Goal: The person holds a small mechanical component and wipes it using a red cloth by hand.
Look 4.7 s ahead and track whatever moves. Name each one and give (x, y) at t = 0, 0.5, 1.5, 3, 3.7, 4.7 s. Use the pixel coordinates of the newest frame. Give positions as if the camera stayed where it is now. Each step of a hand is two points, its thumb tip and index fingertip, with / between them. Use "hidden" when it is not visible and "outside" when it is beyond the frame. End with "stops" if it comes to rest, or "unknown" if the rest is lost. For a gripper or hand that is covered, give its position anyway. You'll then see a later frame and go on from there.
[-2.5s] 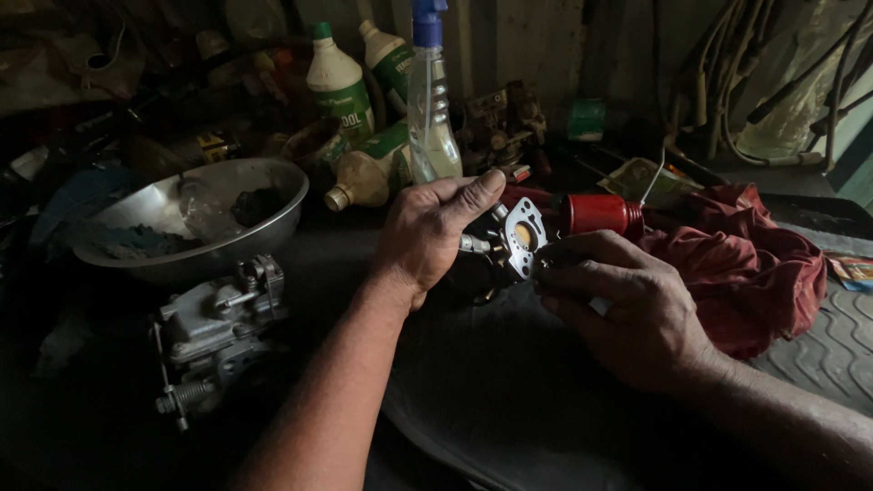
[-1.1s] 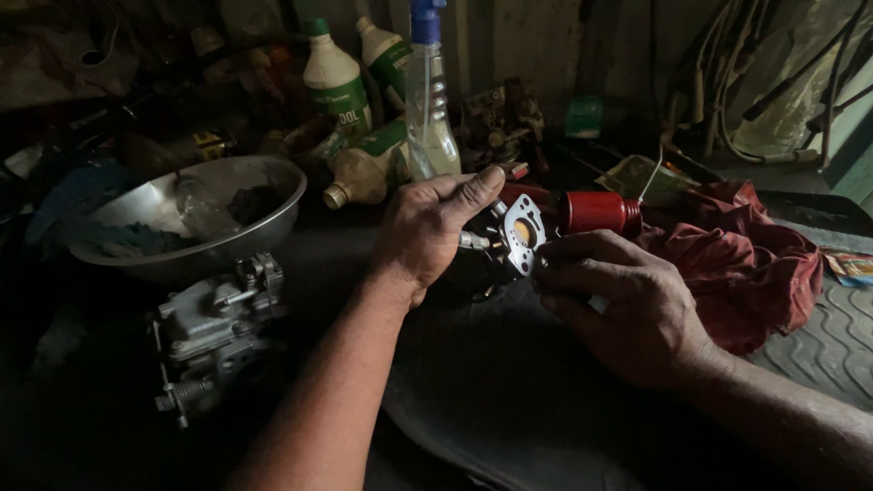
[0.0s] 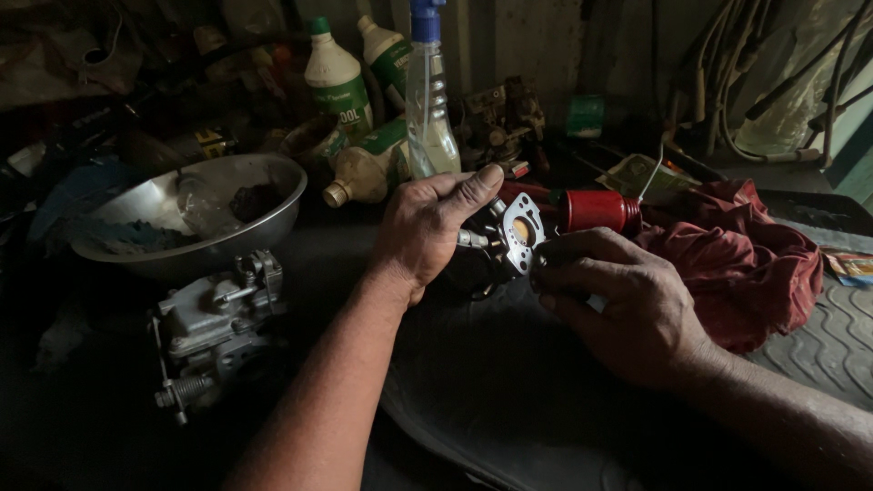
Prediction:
right hand: (550, 302)/(546, 283) (547, 302)/(542, 279) (547, 301)/(541, 280) (550, 288)/(551, 260) (580, 252)/(569, 235) (560, 285)/(560, 253)

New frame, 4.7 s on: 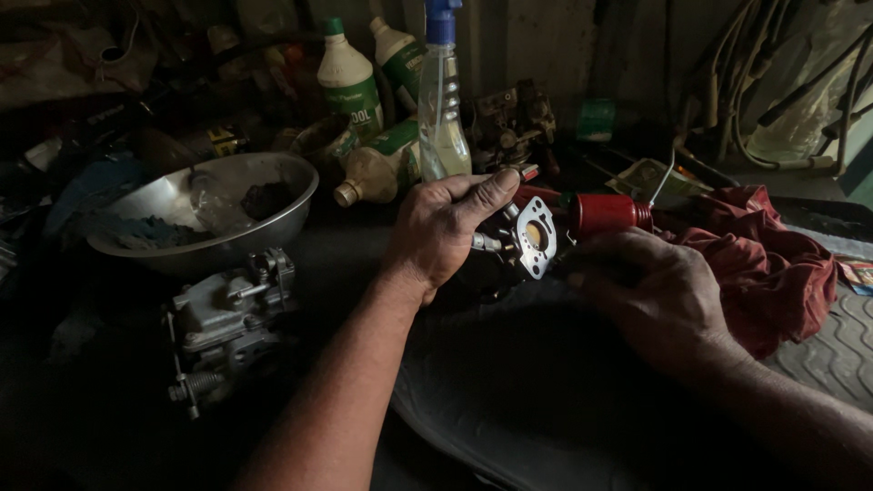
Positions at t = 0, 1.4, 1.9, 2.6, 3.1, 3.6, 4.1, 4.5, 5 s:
right hand: (576, 288)/(576, 256) (594, 260)/(587, 244) (603, 290)/(703, 168) (561, 344)/(544, 312) (621, 239)/(612, 235) (591, 270)/(591, 260) (569, 326)/(566, 302) (576, 311)/(575, 276) (563, 314)/(561, 277)

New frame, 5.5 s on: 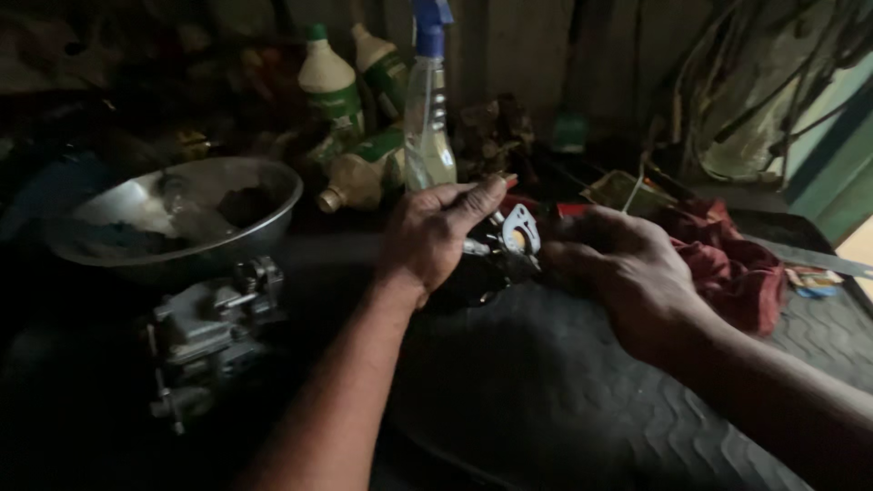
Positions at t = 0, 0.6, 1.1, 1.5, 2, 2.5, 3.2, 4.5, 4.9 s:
small piece of sandpaper: hidden hidden hidden hidden (575, 254) (569, 239) (542, 247) hidden hidden
left hand: (500, 183)/(513, 191) (499, 176)/(509, 199) (500, 181)/(504, 193) (498, 183)/(507, 197) (499, 182)/(503, 212) (496, 187)/(504, 215) (504, 193)/(507, 207) (505, 194)/(511, 207) (494, 183)/(505, 200)
right hand: (554, 253)/(549, 246) (526, 260)/(529, 251) (525, 268)/(525, 248) (516, 262)/(517, 237) (572, 236)/(577, 224) (564, 237)/(574, 207) (557, 239)/(551, 215) (553, 262)/(528, 225) (547, 258)/(531, 221)

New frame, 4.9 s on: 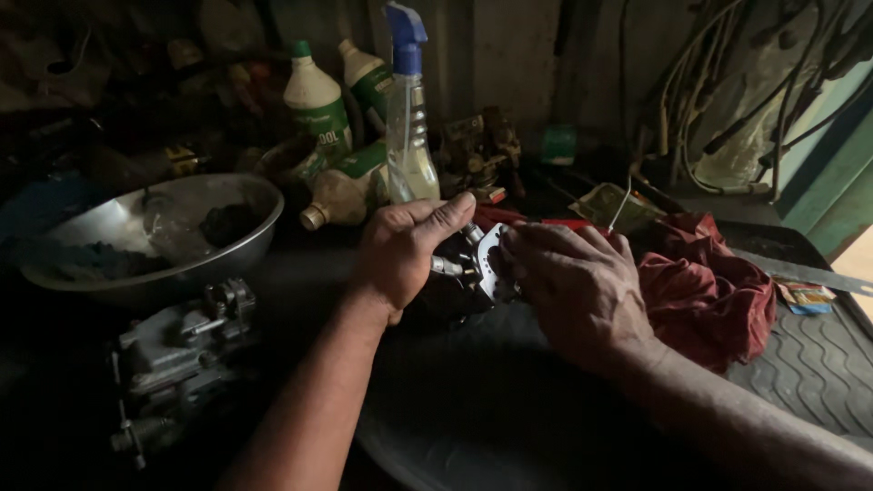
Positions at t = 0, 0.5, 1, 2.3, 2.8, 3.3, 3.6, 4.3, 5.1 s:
left hand: (466, 197)/(481, 213) (464, 197)/(475, 214) (462, 193)/(477, 203) (461, 191)/(472, 200) (461, 196)/(476, 210) (455, 182)/(468, 192) (458, 183)/(468, 197) (470, 199)/(483, 213) (490, 205)/(496, 216)
right hand: (524, 273)/(507, 235) (535, 277)/(519, 239) (516, 279)/(501, 250) (512, 307)/(491, 280) (513, 309)/(485, 279) (559, 282)/(550, 255) (534, 290)/(515, 260) (548, 256)/(537, 229) (524, 272)/(502, 245)

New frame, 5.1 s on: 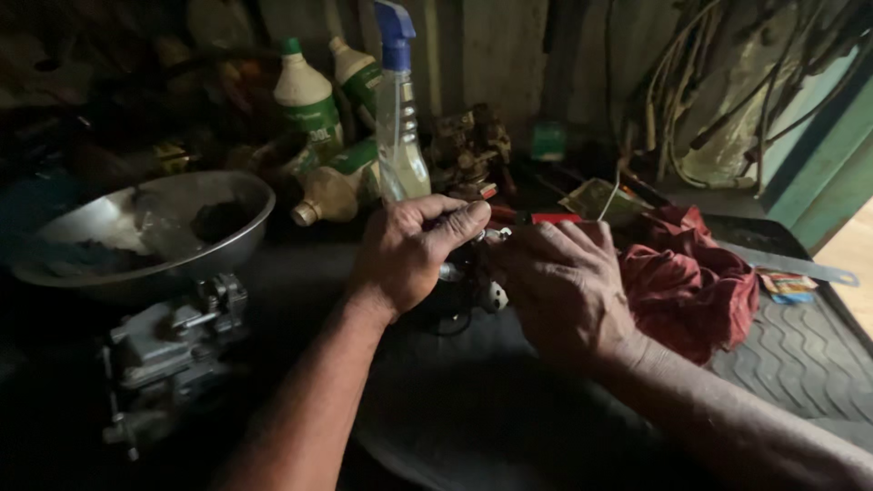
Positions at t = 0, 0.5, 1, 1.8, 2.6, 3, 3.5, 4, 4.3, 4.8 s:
small carburetor with shiny flange: (475, 274) (472, 258) (471, 265) (479, 265) (459, 267) (462, 255) (464, 255) (473, 262) (467, 265) (401, 218)
red cloth: (689, 285) (689, 285) (689, 285) (667, 282) (562, 299) (526, 287) (551, 356) (628, 338) (733, 343) (734, 365)
left hand: (482, 203)/(488, 214) (461, 194)/(473, 208) (456, 200)/(467, 223) (450, 193)/(470, 209) (479, 203)/(485, 217) (459, 196)/(475, 213) (453, 194)/(472, 211) (452, 190)/(469, 214) (449, 192)/(464, 214) (335, 150)/(366, 158)
right hand: (516, 269)/(494, 243) (544, 255)/(539, 237) (571, 219)/(571, 226) (667, 339)/(658, 305) (521, 232)/(529, 220) (558, 206)/(556, 189) (507, 349)/(479, 326) (644, 265)/(647, 252) (707, 255)/(703, 254) (635, 296)/(648, 320)

